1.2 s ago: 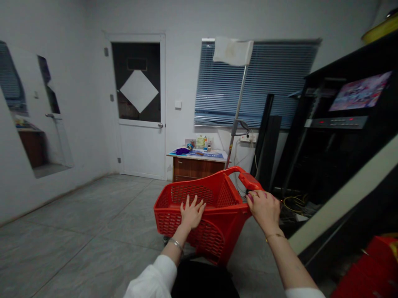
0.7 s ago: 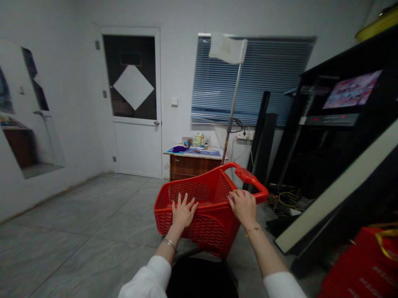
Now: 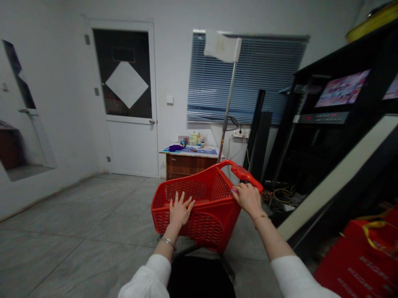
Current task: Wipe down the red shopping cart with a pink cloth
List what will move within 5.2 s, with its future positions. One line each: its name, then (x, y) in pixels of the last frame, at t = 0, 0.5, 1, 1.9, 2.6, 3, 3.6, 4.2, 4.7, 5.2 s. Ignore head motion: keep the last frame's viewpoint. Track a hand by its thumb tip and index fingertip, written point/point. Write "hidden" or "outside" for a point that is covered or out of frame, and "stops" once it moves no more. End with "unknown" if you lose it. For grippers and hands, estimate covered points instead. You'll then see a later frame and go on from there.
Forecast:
pink cloth: (235, 190) (214, 198) (249, 186) (243, 187) (248, 186) (214, 196) (246, 186) (216, 197) (245, 186) (215, 199)
right hand: (235, 190)/(236, 190) (215, 197)/(217, 198) (248, 185)/(251, 188) (241, 187)/(245, 186) (244, 185)/(248, 187) (215, 197)/(217, 196) (245, 186)/(247, 185) (219, 197)/(219, 195) (244, 188)/(246, 186) (216, 198)/(215, 196)

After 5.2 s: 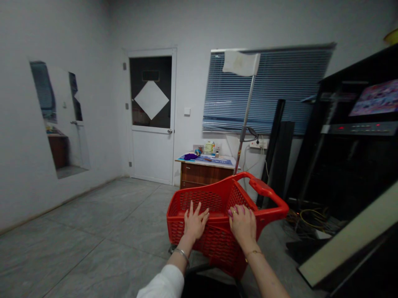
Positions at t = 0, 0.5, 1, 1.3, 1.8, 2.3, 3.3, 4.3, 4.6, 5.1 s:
pink cloth: (231, 212) (254, 206) (240, 208) (253, 206) (240, 207) (229, 211) (228, 213) (235, 210) (234, 210) (247, 205)
right hand: (232, 212)/(232, 209) (255, 206)/(255, 205) (242, 208)/(242, 207) (253, 207)/(253, 204) (242, 207)/(242, 207) (230, 210)/(231, 210) (227, 212)/(228, 211) (237, 210)/(236, 207) (234, 209)/(236, 208) (244, 206)/(245, 206)

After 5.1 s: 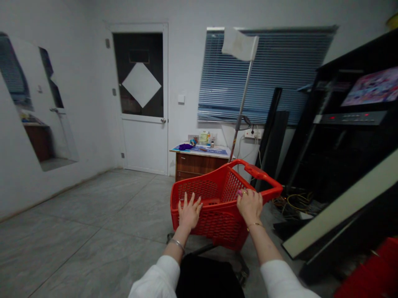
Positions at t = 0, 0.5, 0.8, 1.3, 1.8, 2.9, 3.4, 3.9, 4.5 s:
pink cloth: (241, 193) (232, 195) (222, 198) (235, 195) (213, 200) (240, 192) (218, 199) (221, 197) (240, 193)
left hand: (200, 205)/(200, 198) (199, 205)/(198, 197) (200, 205)/(201, 197) (197, 205)/(198, 196) (199, 211)/(197, 197) (197, 215)/(197, 200) (196, 215)/(195, 201) (201, 217)/(197, 200) (198, 219)/(196, 201)
right hand: (238, 194)/(239, 193) (232, 195)/(233, 195) (224, 198)/(224, 198) (236, 195)/(237, 195) (212, 200)/(213, 200) (240, 193)/(241, 193) (220, 200)/(219, 197) (221, 198)/(222, 196) (241, 193)/(242, 192)

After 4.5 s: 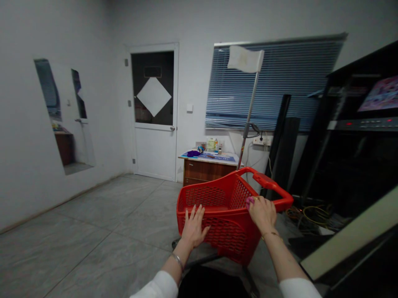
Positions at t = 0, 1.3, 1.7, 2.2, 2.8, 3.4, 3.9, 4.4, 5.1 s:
pink cloth: (250, 201) (224, 208) (229, 206) (241, 202) (231, 206) (235, 204) (241, 203) (230, 205) (251, 201)
right hand: (250, 201)/(252, 201) (224, 206)/(227, 206) (231, 205)/(230, 204) (241, 201)/(243, 202) (233, 203)/(234, 204) (233, 204)/(236, 204) (240, 203)/(241, 202) (230, 207)/(230, 203) (248, 202)/(249, 199)

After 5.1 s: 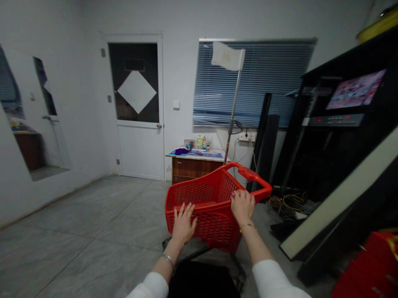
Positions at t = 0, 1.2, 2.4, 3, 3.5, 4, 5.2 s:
pink cloth: (234, 195) (218, 200) (209, 203) (232, 197) (219, 201) (216, 203) (223, 200)
right hand: (232, 196)/(233, 193) (220, 200)/(220, 198) (210, 205)/(210, 202) (230, 199)/(232, 197) (220, 202)/(219, 200) (216, 203)/(218, 199) (224, 201)/(223, 198)

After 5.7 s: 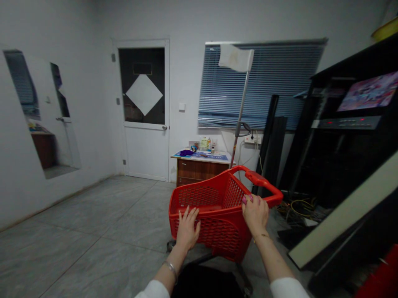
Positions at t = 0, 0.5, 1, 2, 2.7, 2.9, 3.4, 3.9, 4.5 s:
pink cloth: (245, 199) (221, 205) (229, 203) (239, 199) (249, 195) (247, 196) (219, 204) (245, 197) (217, 205)
right hand: (243, 202)/(245, 197) (223, 206)/(222, 203) (229, 205)/(229, 202) (238, 200)/(239, 200) (247, 196)/(252, 196) (246, 197)/(251, 196) (221, 206)/(221, 203) (245, 197)/(248, 196) (220, 205)/(220, 204)

